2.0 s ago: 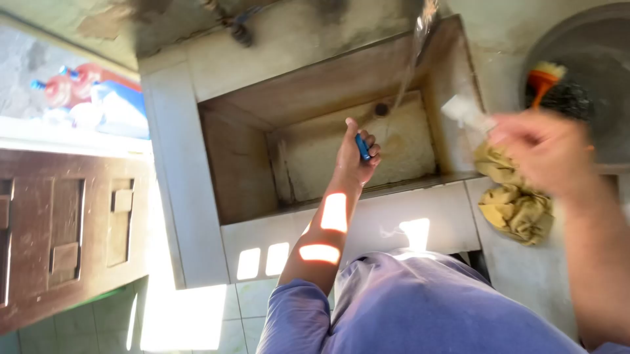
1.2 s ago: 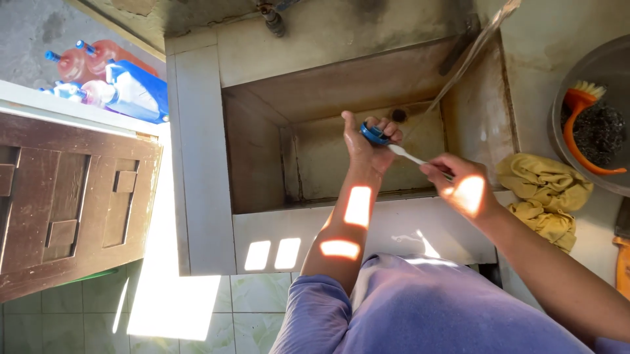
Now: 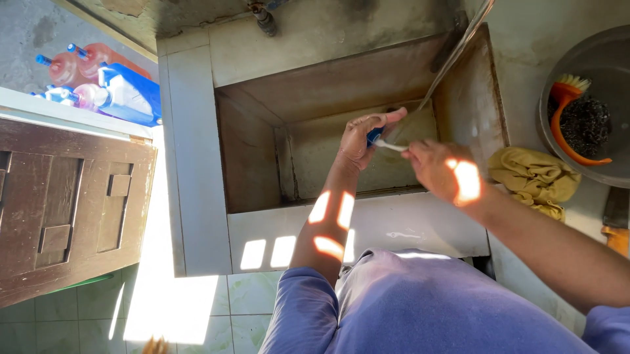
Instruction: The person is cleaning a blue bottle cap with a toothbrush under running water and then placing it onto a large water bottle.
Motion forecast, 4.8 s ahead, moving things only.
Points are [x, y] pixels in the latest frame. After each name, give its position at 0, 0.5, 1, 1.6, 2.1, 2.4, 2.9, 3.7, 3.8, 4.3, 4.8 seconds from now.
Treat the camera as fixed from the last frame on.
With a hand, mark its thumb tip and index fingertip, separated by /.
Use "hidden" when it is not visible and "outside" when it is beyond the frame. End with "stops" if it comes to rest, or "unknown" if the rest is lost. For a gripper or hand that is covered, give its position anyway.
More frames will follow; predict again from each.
blue bottle cap: [374, 136] [374, 148] [376, 141] [378, 141] [370, 129] [363, 122] [375, 126] [365, 123] [374, 125] [378, 128] [386, 131]
white toothbrush with green grip: [402, 148] [403, 134] [403, 146] [412, 137] [416, 133] [420, 140] [399, 143] [406, 145] [392, 143] [386, 152] [395, 154]
left hand: [381, 119]/[397, 115] [376, 126]/[394, 123] [372, 111]/[399, 130] [374, 103]/[403, 134] [345, 99]/[379, 120] [328, 101]/[369, 106] [361, 92]/[393, 121] [330, 106]/[365, 108] [339, 105]/[376, 111] [349, 100]/[381, 122] [366, 98]/[396, 124]
right hand: [407, 153]/[414, 153] [410, 138]/[424, 135] [412, 151]/[424, 146] [416, 144]/[419, 142] [418, 145]/[422, 147] [423, 149]/[427, 154] [401, 149]/[410, 149] [410, 149]/[417, 148] [399, 149]/[406, 146] [394, 158]/[394, 183] [400, 163]/[405, 174]

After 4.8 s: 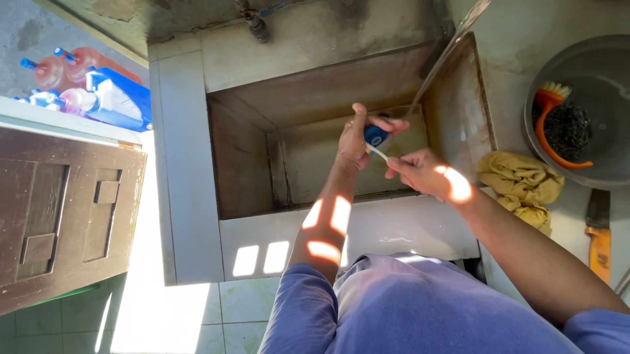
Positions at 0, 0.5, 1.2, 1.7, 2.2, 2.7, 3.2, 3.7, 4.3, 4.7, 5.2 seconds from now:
blue bottle cap: [375, 136] [394, 119] [394, 123] [388, 117] [491, 109] [499, 79] [489, 86] [456, 96] [458, 101] [456, 106] [456, 110]
white toothbrush with green grip: [385, 157] [420, 132] [420, 125] [422, 130] [577, 114] [565, 104] [516, 119] [475, 132] [478, 137] [477, 123] [477, 132]
left hand: [355, 104]/[385, 128] [375, 86]/[410, 103] [382, 85]/[406, 112] [356, 92]/[402, 97] [479, 67]/[515, 89] [491, 55]/[512, 39] [490, 68]/[505, 44] [460, 73]/[471, 66] [442, 71]/[456, 94] [431, 68]/[453, 89] [431, 63]/[447, 95]
right hand: [390, 166]/[395, 177] [424, 136]/[434, 141] [423, 132]/[433, 131] [428, 142]/[421, 155] [590, 128]/[589, 118] [568, 126]/[562, 120] [520, 137]/[521, 128] [484, 148]/[472, 147] [482, 151]/[485, 143] [480, 136]/[484, 130] [479, 145]/[485, 137]

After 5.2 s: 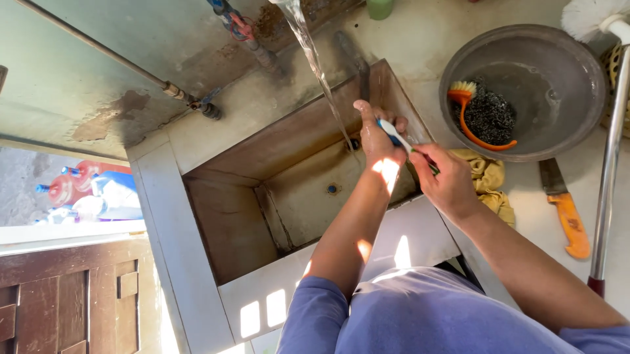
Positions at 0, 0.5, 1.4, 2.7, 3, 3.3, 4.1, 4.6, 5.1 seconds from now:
blue bottle cap: [390, 133] [390, 129] [393, 124] [386, 128] [404, 132] [389, 126] [393, 130] [405, 128] [391, 137]
white toothbrush with green grip: [408, 148] [420, 158] [413, 157] [429, 170] [418, 145] [428, 162] [505, 95] [467, 113] [431, 141]
left hand: [353, 102]/[378, 123] [359, 102]/[384, 126] [364, 106]/[392, 98] [342, 121]/[387, 116] [371, 115]/[403, 121] [347, 119]/[388, 118] [344, 120]/[398, 119] [366, 116]/[422, 114] [358, 125]/[411, 110]
right hand: [413, 159]/[417, 150] [426, 167]/[428, 158] [422, 167]/[422, 158] [431, 179]/[435, 170] [421, 156]/[426, 148] [430, 172]/[433, 163] [514, 101]/[514, 99] [482, 127]/[475, 124] [439, 152]/[438, 143]

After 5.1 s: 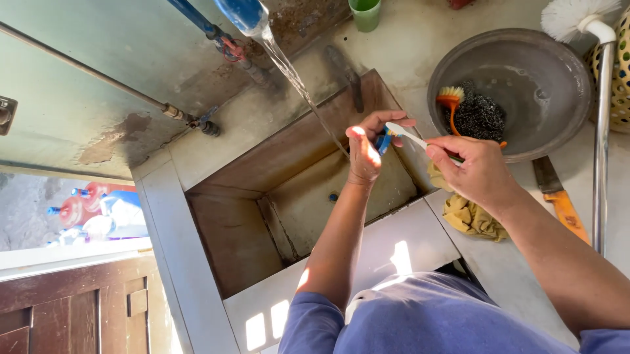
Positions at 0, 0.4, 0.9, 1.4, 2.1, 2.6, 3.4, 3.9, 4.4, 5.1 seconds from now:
blue bottle cap: [383, 142] [377, 146] [381, 149] [395, 147] [488, 157] [540, 154] [437, 99] [401, 159] [431, 152] [584, 265]
white toothbrush with green grip: [421, 144] [407, 164] [396, 168] [409, 174] [536, 242] [594, 291] [475, 214] [413, 216] [447, 223] outside
left hand: [349, 131]/[402, 114] [330, 132]/[388, 116] [340, 131]/[384, 122] [367, 118]/[406, 121] [496, 129]/[501, 130] [563, 121]/[589, 134] [458, 63]/[452, 77] [403, 142]/[402, 139] [439, 131]/[439, 130] [621, 240]/[625, 260]
right hand: [429, 154]/[428, 144] [414, 170]/[415, 159] [406, 178]/[408, 170] [417, 192]/[416, 189] [528, 263]/[540, 255] [574, 312]/[594, 312] [471, 241]/[487, 235] [421, 240]/[430, 235] [447, 249]/[451, 243] outside

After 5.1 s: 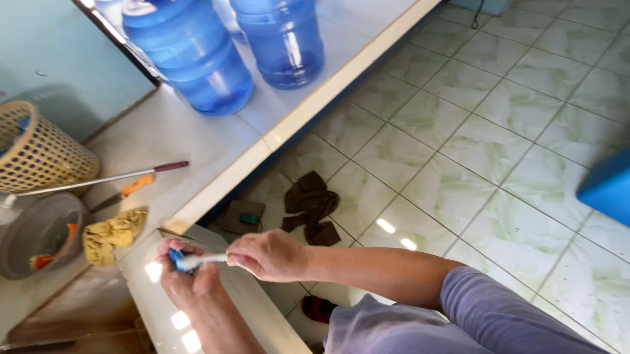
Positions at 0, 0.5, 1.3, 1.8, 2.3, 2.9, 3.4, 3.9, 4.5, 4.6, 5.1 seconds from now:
blue bottle cap: [178, 260] [216, 294] [183, 345] [173, 353] outside outside outside outside outside stops
white toothbrush with green grip: [214, 259] [274, 311] [197, 320] [182, 325] [165, 346] outside outside [179, 351] outside outside outside
left hand: [154, 253]/[162, 250] [186, 289]/[196, 287] [163, 334]/[161, 333] outside outside outside outside outside outside outside outside
right hand: [231, 262]/[230, 256] [297, 314]/[293, 302] [217, 323]/[214, 316] [203, 320]/[198, 321] [175, 339]/[177, 333] outside outside/[174, 353] [187, 344]/[192, 340] outside/[184, 348] [180, 348]/[183, 345] [177, 348]/[179, 342]

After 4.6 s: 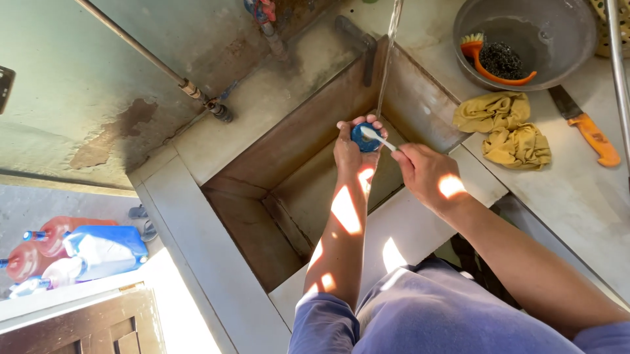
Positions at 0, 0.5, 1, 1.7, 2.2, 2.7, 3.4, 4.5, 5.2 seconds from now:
white toothbrush with green grip: [387, 144] [390, 148] [385, 149] [396, 153] [401, 144] [384, 161] [382, 159] [398, 156] [403, 154]
left hand: [337, 122]/[359, 122] [334, 122]/[361, 119] [341, 120]/[373, 121] [332, 122]/[370, 119] [338, 115]/[374, 122] [349, 119]/[371, 121] [354, 112]/[373, 122] [330, 116]/[357, 127] [356, 112]/[383, 126]
right hand: [396, 159]/[398, 157] [400, 161]/[404, 157] [399, 156]/[403, 152] [408, 161]/[410, 156] [416, 150]/[420, 144] [391, 170]/[385, 181] [387, 168]/[380, 188] [406, 164]/[412, 166] [409, 163]/[418, 167]

